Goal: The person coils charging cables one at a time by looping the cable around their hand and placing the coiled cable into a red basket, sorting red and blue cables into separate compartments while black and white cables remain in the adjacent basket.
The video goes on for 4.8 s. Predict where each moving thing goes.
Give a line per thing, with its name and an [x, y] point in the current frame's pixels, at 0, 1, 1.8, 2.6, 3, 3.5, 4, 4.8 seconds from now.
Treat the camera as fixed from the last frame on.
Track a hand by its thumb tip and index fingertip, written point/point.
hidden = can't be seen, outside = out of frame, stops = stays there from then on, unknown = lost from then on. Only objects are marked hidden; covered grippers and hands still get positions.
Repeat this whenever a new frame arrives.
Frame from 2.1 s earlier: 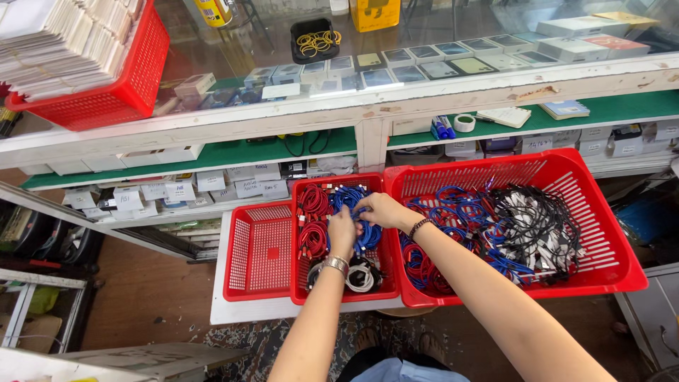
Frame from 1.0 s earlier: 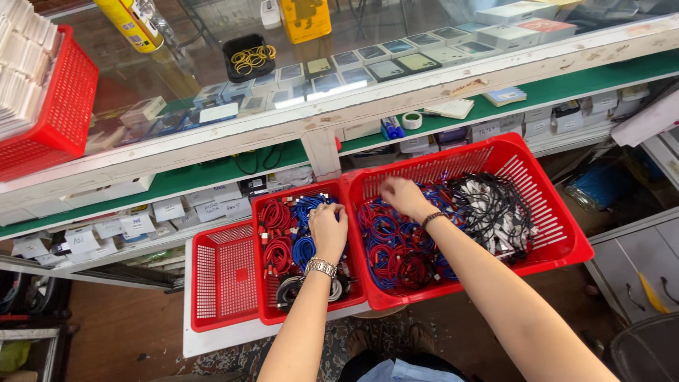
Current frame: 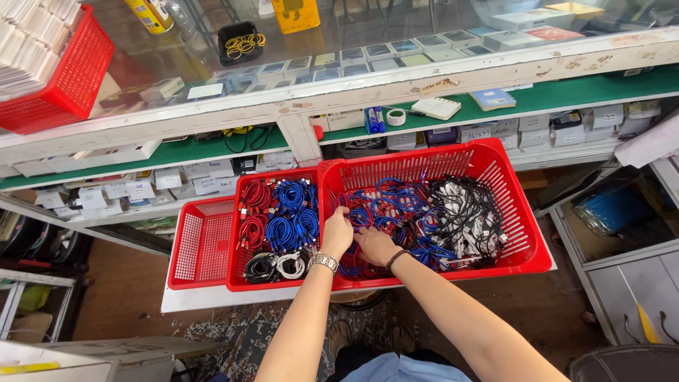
red braided charging cable: [357, 253] [357, 253] [357, 241] [379, 177] [393, 188] [380, 189] [383, 193] [399, 189]
left hand: [346, 216]/[348, 209] [363, 213]/[363, 210] [352, 203]/[357, 197] [359, 175]/[368, 172] [370, 181]/[377, 174] [365, 186]/[374, 181] [367, 193]/[377, 187] [411, 170]/[412, 163]
right hand: [356, 254]/[349, 232] [417, 196]/[413, 187] [353, 247]/[357, 243] [436, 192]/[434, 197] [426, 195]/[420, 194] [410, 184]/[413, 179] [419, 172]/[412, 177] [416, 159]/[416, 169]

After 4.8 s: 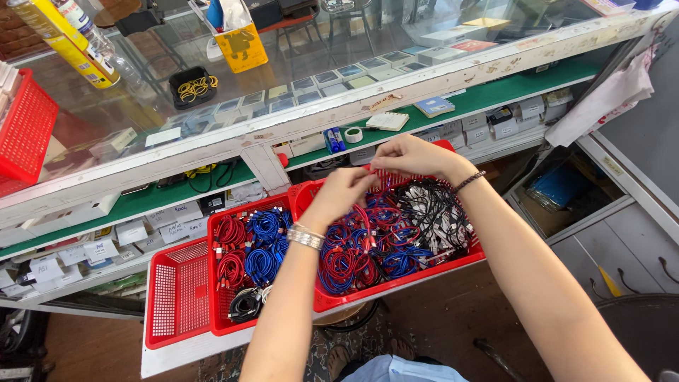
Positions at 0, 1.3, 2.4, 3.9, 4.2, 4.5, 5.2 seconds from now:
red braided charging cable: [364, 196] [286, 184] [330, 163] [302, 194] [300, 190] [268, 191] [320, 196]
left hand: [373, 177]/[373, 171] [248, 178]/[270, 180] [287, 200]/[302, 209] [307, 204]/[305, 200] [299, 204]/[296, 203] [279, 196]/[273, 200] [315, 177]/[312, 198]
right hand: [375, 167]/[377, 176] [400, 194]/[407, 193] [364, 135]/[362, 143] [359, 207]/[354, 202] [387, 168]/[375, 162] [446, 171]/[439, 167] [337, 191]/[331, 196]

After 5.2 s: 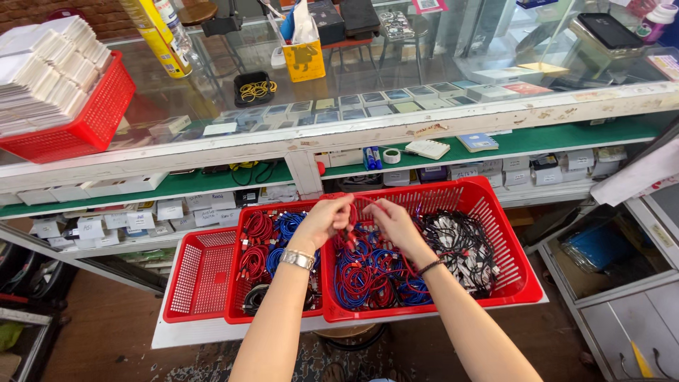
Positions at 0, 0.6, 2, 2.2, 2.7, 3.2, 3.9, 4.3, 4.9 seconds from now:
red braided charging cable: [353, 212] [341, 201] [311, 177] [305, 182] [309, 196] [293, 227] [254, 222] [261, 223] [259, 226]
left hand: [352, 193]/[346, 212] [349, 198]/[344, 207] [296, 168]/[309, 171] [314, 172]/[321, 186] [302, 182]/[318, 191] [285, 205]/[289, 230] [246, 230]/[246, 218] [268, 248]/[263, 223] [311, 214]/[311, 200]
right hand: [371, 210]/[363, 214] [369, 212]/[366, 209] [361, 250]/[364, 255] [328, 272]/[326, 276] [328, 242]/[321, 244] [304, 215]/[300, 209] [255, 213]/[263, 205] [259, 214]/[267, 211] [350, 206]/[355, 205]

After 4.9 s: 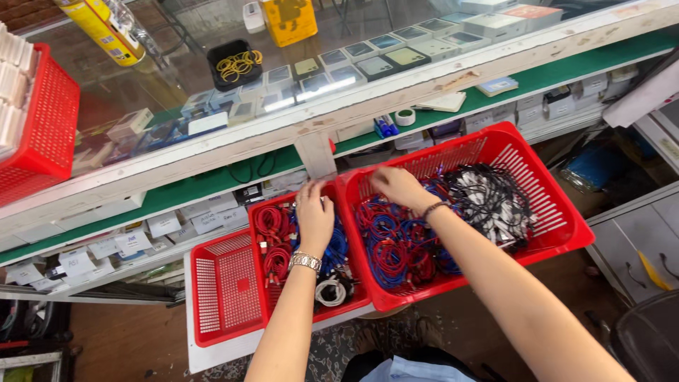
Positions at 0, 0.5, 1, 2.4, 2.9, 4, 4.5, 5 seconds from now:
red braided charging cable: [388, 256] [392, 242] [410, 206] [405, 157] [454, 201] [417, 221] [426, 207] [433, 192]
left hand: [326, 198]/[322, 183] [364, 214]/[362, 207] [397, 190]/[394, 184] [376, 192]/[379, 188] [432, 198]/[438, 204] [379, 198]/[383, 200] [408, 197]/[414, 199] [393, 199]/[397, 195]
right hand: [368, 182]/[372, 179] [390, 236]/[394, 225] [408, 189]/[390, 172] [431, 134]/[412, 130] [443, 170]/[441, 174] [441, 217]/[433, 225] [426, 194]/[417, 187] [464, 158]/[460, 149]

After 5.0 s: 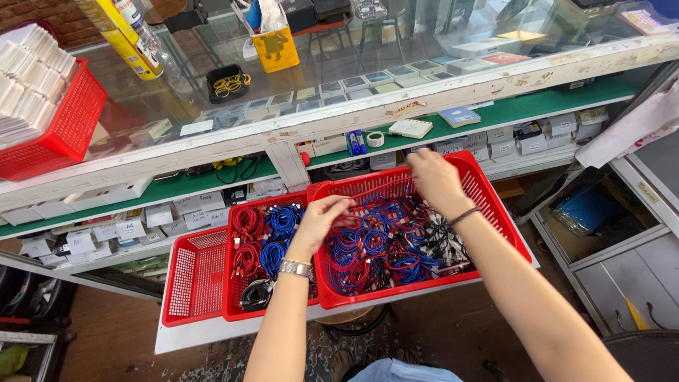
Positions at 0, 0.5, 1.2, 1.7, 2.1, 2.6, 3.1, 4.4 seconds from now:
red braided charging cable: [373, 196] [408, 183] [330, 196] [399, 204] [347, 172] [315, 204] [348, 195] [300, 146]
left hand: [346, 203]/[353, 201] [351, 197]/[358, 198] [295, 191]/[303, 188] [328, 200]/[334, 202] [326, 205]/[336, 218] [303, 171]/[312, 166] [332, 182]/[344, 190] [280, 127]/[291, 125]
right hand: [415, 173]/[411, 165] [419, 191]/[415, 158] [391, 205]/[389, 219] [470, 149]/[478, 145] [366, 150]/[362, 151] [328, 247]/[327, 253] [363, 184]/[359, 184] [365, 190]/[364, 207]

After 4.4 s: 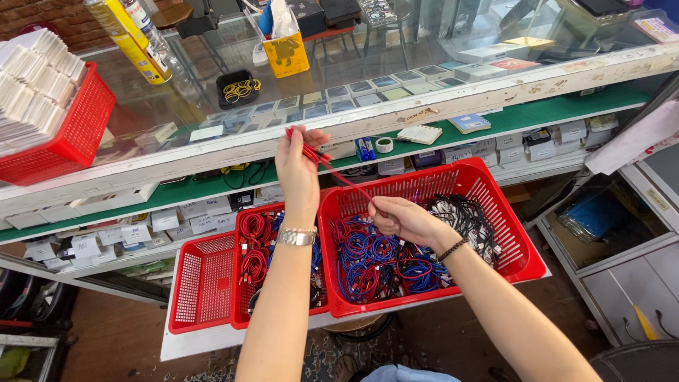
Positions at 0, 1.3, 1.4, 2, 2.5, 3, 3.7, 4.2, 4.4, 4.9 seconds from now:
red braided charging cable: [313, 154] [341, 230] [343, 223] [341, 223] [331, 196] [299, 238] [253, 257] [253, 255] [255, 254] [256, 249]
left hand: [294, 135]/[305, 134] [340, 227]/[333, 241] [336, 207]/[332, 228] [344, 209]/[344, 228] [340, 189]/[342, 196] [293, 214]/[308, 240] [251, 263]/[244, 255] [261, 265]/[250, 256] [261, 263]/[250, 256] [265, 257]/[246, 245]
right hand: [377, 198]/[376, 216] [423, 174]/[421, 178] [415, 182]/[415, 181] [383, 190]/[383, 185] [338, 254]/[334, 248] [311, 240]/[298, 226] [256, 244]/[251, 238] [256, 237]/[262, 234] [262, 235]/[261, 229] [268, 236]/[272, 236]

